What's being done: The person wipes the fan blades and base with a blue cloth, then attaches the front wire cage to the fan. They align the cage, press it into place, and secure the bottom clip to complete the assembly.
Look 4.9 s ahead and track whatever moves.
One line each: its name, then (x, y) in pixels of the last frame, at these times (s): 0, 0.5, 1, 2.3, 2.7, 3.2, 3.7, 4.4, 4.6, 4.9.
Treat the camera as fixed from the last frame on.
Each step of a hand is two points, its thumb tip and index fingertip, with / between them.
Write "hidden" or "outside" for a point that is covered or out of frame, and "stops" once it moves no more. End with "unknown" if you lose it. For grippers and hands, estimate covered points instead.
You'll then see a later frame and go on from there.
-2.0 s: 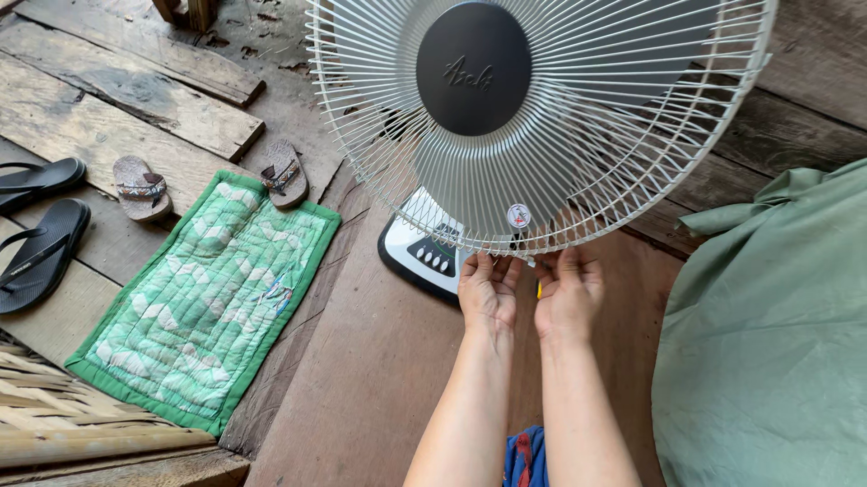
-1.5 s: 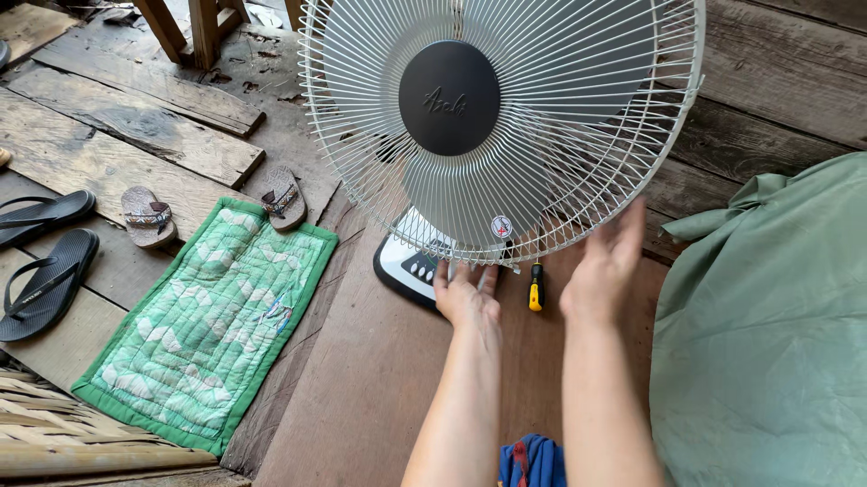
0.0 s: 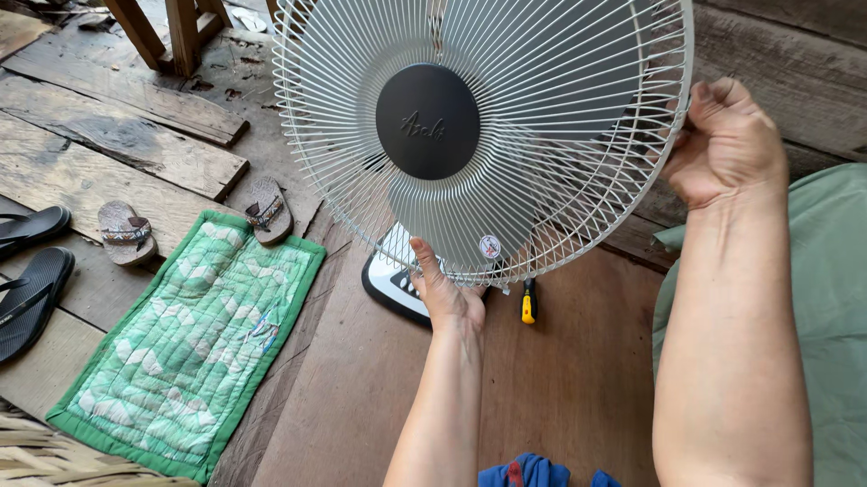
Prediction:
left hand: (416, 243)/(420, 245) (424, 240)/(427, 247) (421, 239)/(428, 247) (427, 243)/(431, 251) (469, 280)/(467, 271) (485, 274)/(481, 276) (478, 272)/(478, 278) (483, 277)/(477, 268) stops
right hand: (698, 80)/(705, 85) (565, 267)/(558, 263) (509, 286)/(514, 270) (514, 287)/(518, 265) (525, 292)/(525, 277) (512, 287)/(515, 282) (509, 290)/(513, 281) (511, 285)/(520, 270) (513, 282)/(519, 263) (525, 280)/(518, 268)

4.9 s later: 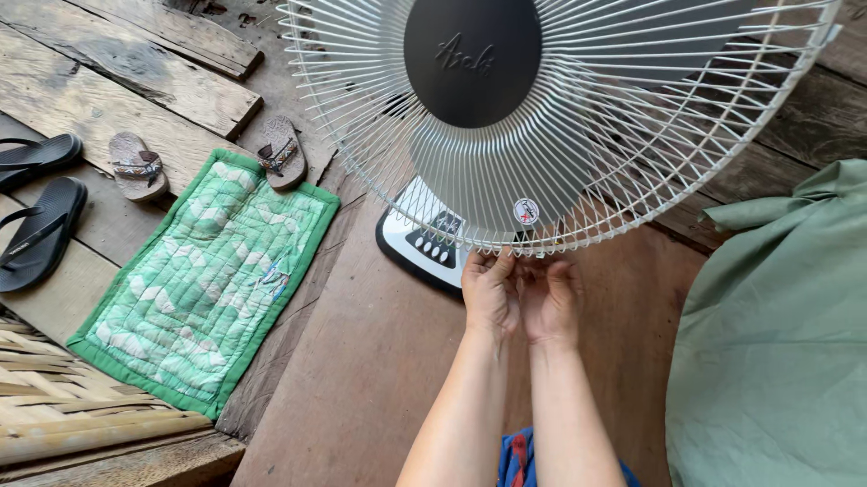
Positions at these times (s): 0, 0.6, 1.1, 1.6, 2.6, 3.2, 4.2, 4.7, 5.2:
white electric desk fan with wire cage: (490, 111) (486, 100) (486, 103) (489, 113) (476, 107) (476, 107) (476, 107) (476, 107) (494, 148)
left hand: (507, 249)/(501, 240) (494, 259)/(480, 242) (505, 247)/(499, 243) (509, 245)/(501, 237) (439, 277)/(453, 292) (473, 287)/(487, 293) unknown
right hand: (557, 262)/(550, 245) (535, 266)/(537, 242) (541, 264)/(540, 245) (542, 259)/(542, 236) (538, 297)/(535, 284) (524, 286)/(514, 280) unknown

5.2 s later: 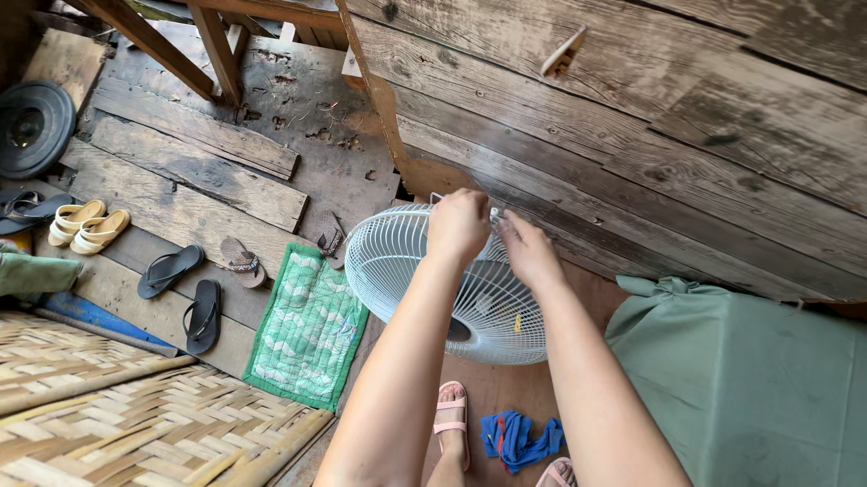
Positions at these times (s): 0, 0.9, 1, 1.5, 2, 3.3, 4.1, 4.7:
white electric desk fan with wire cage: (467, 284) (471, 335) (486, 329) (601, 374) (787, 460) outside outside outside
left hand: (489, 203)/(486, 206) (492, 339)/(482, 331) (530, 352)/(514, 339) outside outside outside outside outside
right hand: (501, 223)/(505, 211) (498, 335)/(498, 332) (534, 339)/(533, 334) outside outside outside outside outside

